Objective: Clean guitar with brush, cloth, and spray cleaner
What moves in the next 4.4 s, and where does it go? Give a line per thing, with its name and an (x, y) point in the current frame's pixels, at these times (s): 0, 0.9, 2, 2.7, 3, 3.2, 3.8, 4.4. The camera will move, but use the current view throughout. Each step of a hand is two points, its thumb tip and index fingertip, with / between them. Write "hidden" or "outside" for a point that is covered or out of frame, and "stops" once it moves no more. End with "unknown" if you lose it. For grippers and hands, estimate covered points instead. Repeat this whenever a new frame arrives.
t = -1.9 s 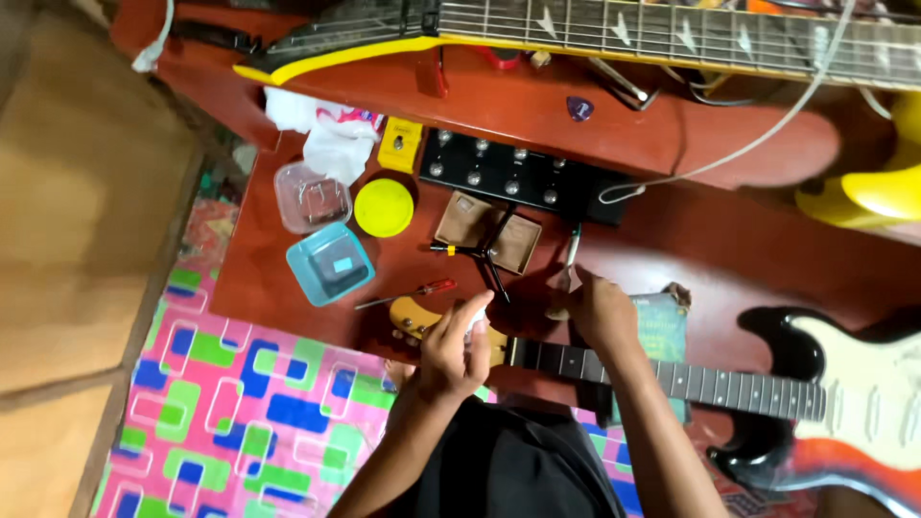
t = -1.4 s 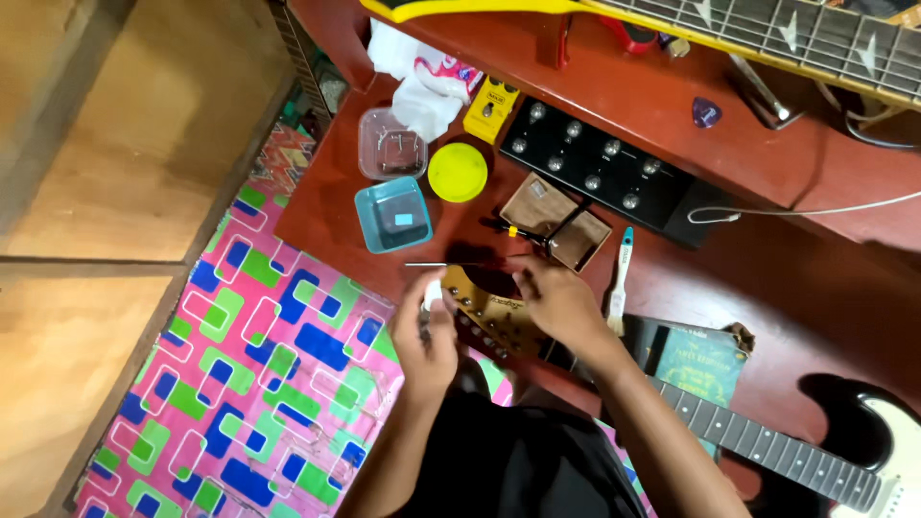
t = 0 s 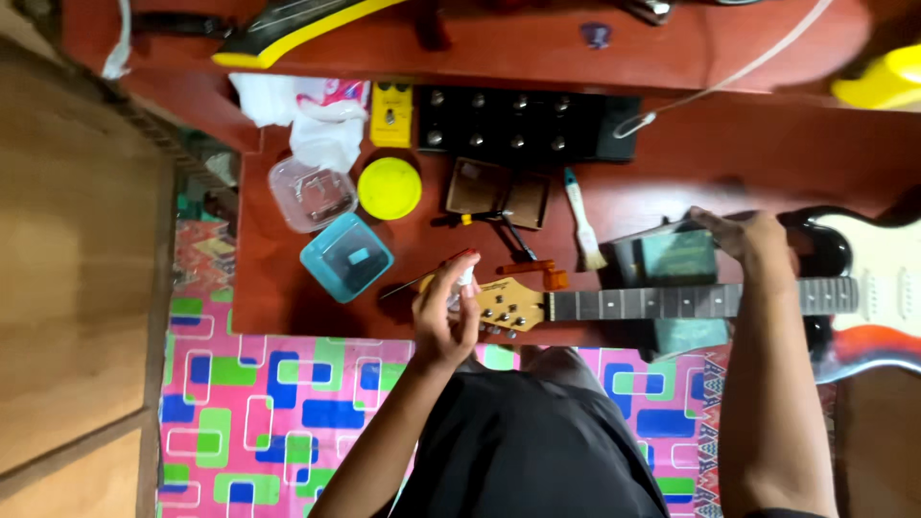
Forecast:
small white spray bottle: (460, 283) (905, 400) hidden hidden hidden hidden hidden outside
brown cloth: (737, 219) outside outside outside outside outside outside outside
left hand: (466, 286)/(475, 259) outside (911, 327)/outside outside outside outside outside outside
right hand: (690, 211)/(734, 237) outside/(894, 370) outside outside outside outside outside outside

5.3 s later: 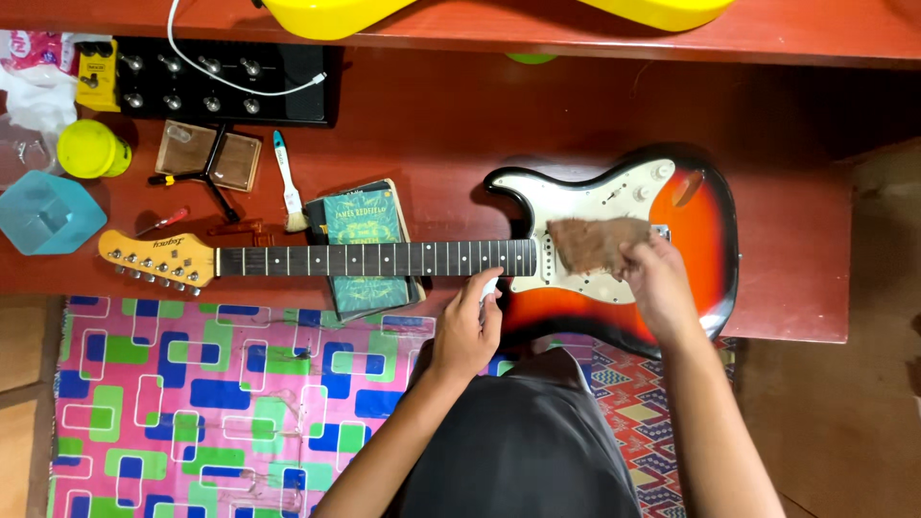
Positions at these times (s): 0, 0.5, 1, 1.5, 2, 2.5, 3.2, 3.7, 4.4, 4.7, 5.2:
small white spray bottle: (488, 291) (506, 293) (509, 295) hidden hidden hidden hidden hidden hidden hidden hidden
brown cloth: (593, 245) (587, 242) (576, 225) (656, 223) (737, 221) (726, 210) (661, 303) (729, 215) (658, 158) (669, 168) (671, 183)
left hand: (491, 297)/(503, 270) (507, 297)/(521, 272) (509, 302)/(518, 272) (611, 278)/(627, 252) (675, 260)/(684, 238) (690, 263)/(691, 245) (659, 241)/(665, 204) (659, 203)/(666, 178) (645, 232)/(658, 198) (634, 258)/(644, 226) (620, 278)/(627, 247)
right hand: (623, 247)/(625, 238) (579, 277)/(590, 244) (560, 238)/(558, 239) (578, 325)/(573, 318) (750, 232)/(741, 228) (754, 204)/(739, 201) (675, 323)/(669, 315) (773, 198)/(755, 197) (658, 171)/(654, 162) (671, 191)/(664, 182) (675, 196)/(665, 166)

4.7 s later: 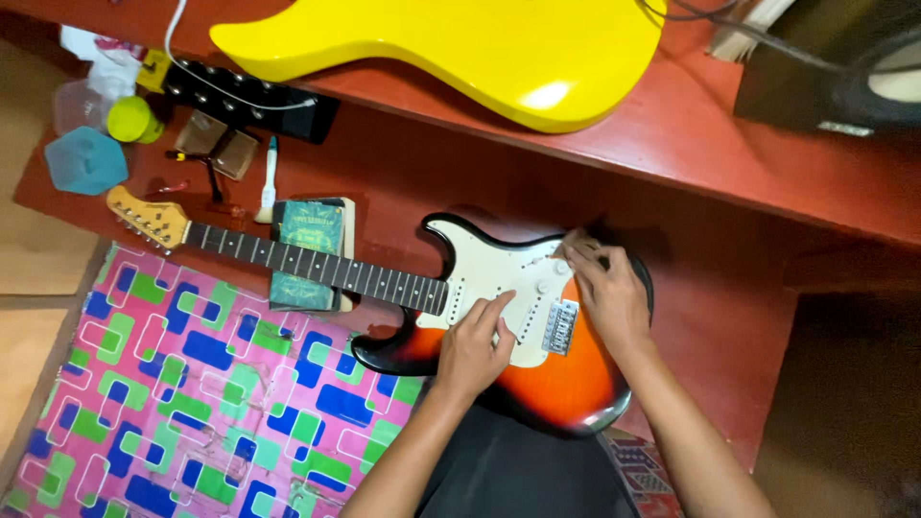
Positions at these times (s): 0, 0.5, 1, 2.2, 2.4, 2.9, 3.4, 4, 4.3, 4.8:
small white spray bottle: hidden hidden (465, 341) (448, 332) (441, 335) (448, 344) (613, 315) (461, 345) (392, 358) (379, 355)
brown cloth: (578, 246) (569, 260) (561, 254) (570, 276) (532, 279) (588, 288) (613, 389) (604, 370) (597, 372) (459, 363)
left hand: (499, 320)/(515, 293) (485, 336)/(499, 309) (464, 352)/(479, 324) (445, 342)/(466, 319) (440, 341)/(462, 320) (445, 353)/(471, 334) (608, 334)/(628, 319) (467, 398)/(472, 372) (393, 370)/(395, 342) (382, 367)/(393, 343)
right hand: (577, 268)/(573, 258) (570, 273)/(568, 244) (551, 273)/(557, 262) (535, 293)/(550, 277) (516, 292)/(512, 282) (566, 311)/(567, 281) (601, 401)/(601, 381) (591, 398)/(588, 372) (586, 403)/(591, 374) (442, 391)/(443, 359)

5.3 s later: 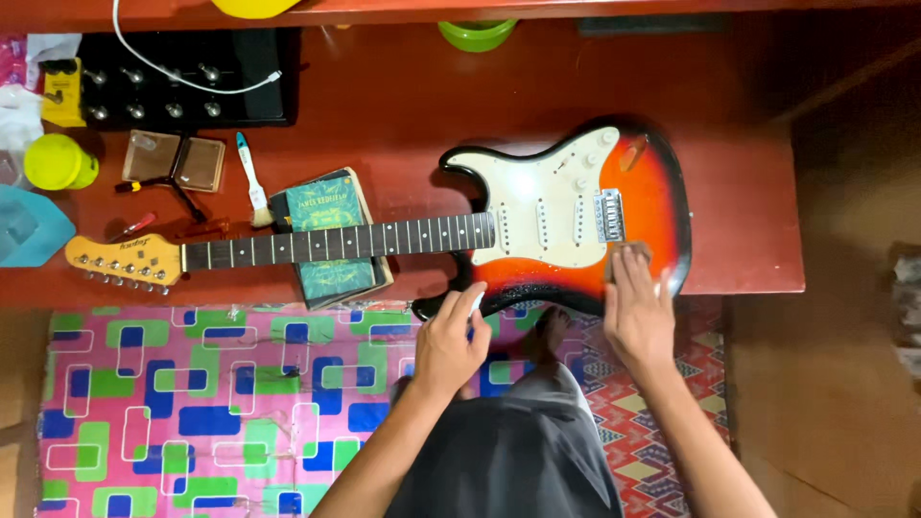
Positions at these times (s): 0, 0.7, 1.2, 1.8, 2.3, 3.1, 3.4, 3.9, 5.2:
small white spray bottle: (475, 304) (595, 253) (621, 235) (655, 196) (644, 205) (618, 240) (644, 207) (525, 279) (518, 270)
brown cloth: (629, 256) (664, 224) (688, 185) (655, 188) (664, 195) (660, 206) (656, 203) (665, 239) (648, 144)
left hand: (477, 314)/(487, 286) (598, 262)/(604, 235) (623, 243)/(628, 211) (650, 207)/(652, 191) (637, 222)/(635, 198) (626, 245)/(618, 228) (651, 214)/(646, 199) (536, 290)/(517, 260) (521, 285)/(525, 249)
right hand: (608, 284)/(617, 252) (658, 242)/(656, 234) (703, 202)/(685, 188) (668, 182)/(675, 165) (684, 212)/(682, 157) (663, 227)/(673, 186) (651, 236)/(651, 190) (665, 277)/(665, 227) (648, 165)/(654, 128)

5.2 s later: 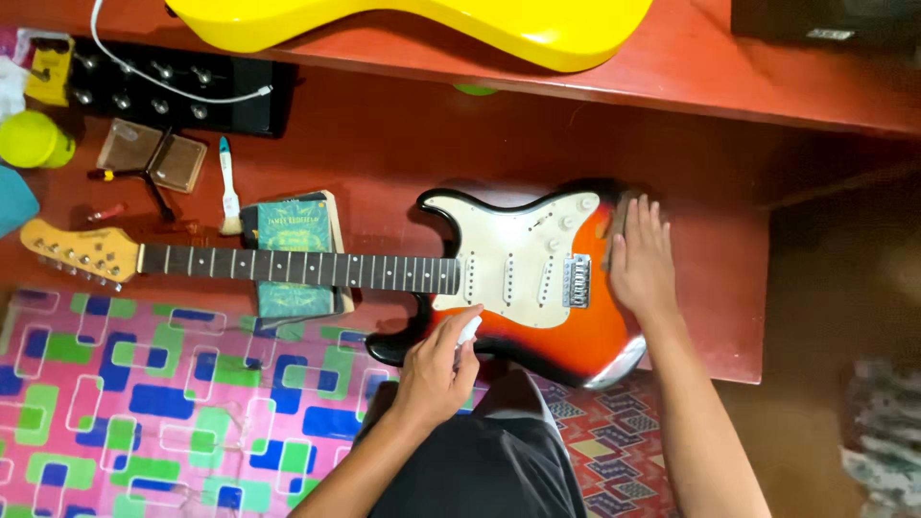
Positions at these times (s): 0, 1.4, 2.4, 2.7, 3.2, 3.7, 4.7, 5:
small white spray bottle: (468, 331) (423, 305) (433, 297) hidden hidden hidden (343, 339) (394, 327)
brown cloth: (625, 216) (532, 276) (573, 257) (561, 289) (551, 285) (522, 231) (405, 316) (581, 345)
left hand: (468, 347)/(478, 310) (423, 318)/(433, 280) (435, 313)/(440, 273) (490, 258)/(500, 229) (490, 254)/(500, 229) (478, 325)/(487, 300) (344, 353)/(351, 320) (390, 339)/(404, 310)
right hand: (621, 237)/(633, 201) (513, 303)/(539, 264) (543, 277)/(558, 240) (544, 315)/(548, 279) (555, 295)/(553, 263) (499, 237)/(503, 220) (396, 373)/(389, 333) (576, 364)/(579, 360)

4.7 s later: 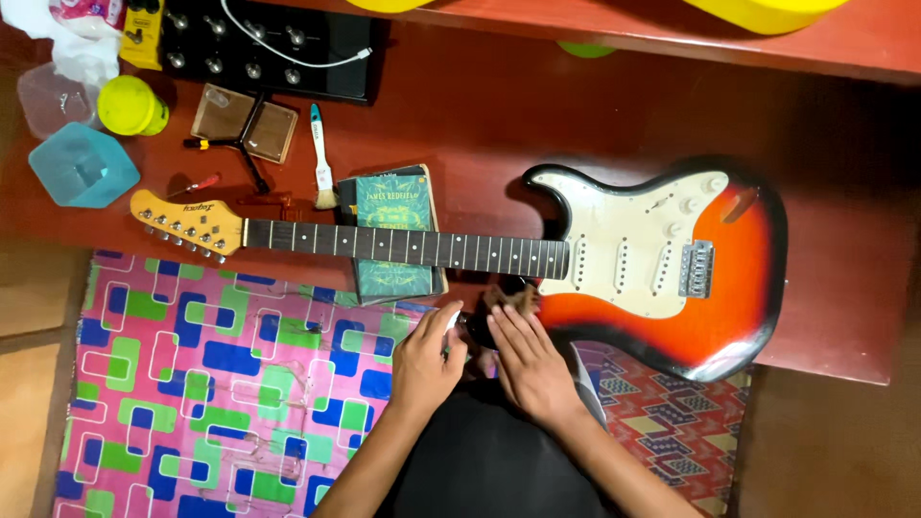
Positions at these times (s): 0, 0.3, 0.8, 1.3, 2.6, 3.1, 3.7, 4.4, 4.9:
small white spray bottle: (452, 322) (510, 314) (560, 264) (554, 302) hidden hidden hidden hidden (478, 264)
brown cloth: (511, 299) (701, 338) (736, 281) (627, 293) (605, 233) (583, 213) (559, 261) (547, 246) (536, 256)
left hand: (453, 336)/(460, 303) (505, 326)/(521, 297) (563, 279)/(571, 243) (563, 311)/(558, 276) (560, 280)/(569, 251) (535, 262)/(541, 233) (511, 293)/(520, 264) (494, 269)/(508, 242) (476, 279)/(488, 250)
right hand: (501, 357)/(496, 316) (696, 359)/(696, 353) (719, 324)/(719, 283) (628, 341)/(609, 300) (631, 244)/(623, 215) (601, 227)/(593, 201) (567, 284)/(556, 260) (547, 280)/(547, 249) (535, 295)/(533, 256)

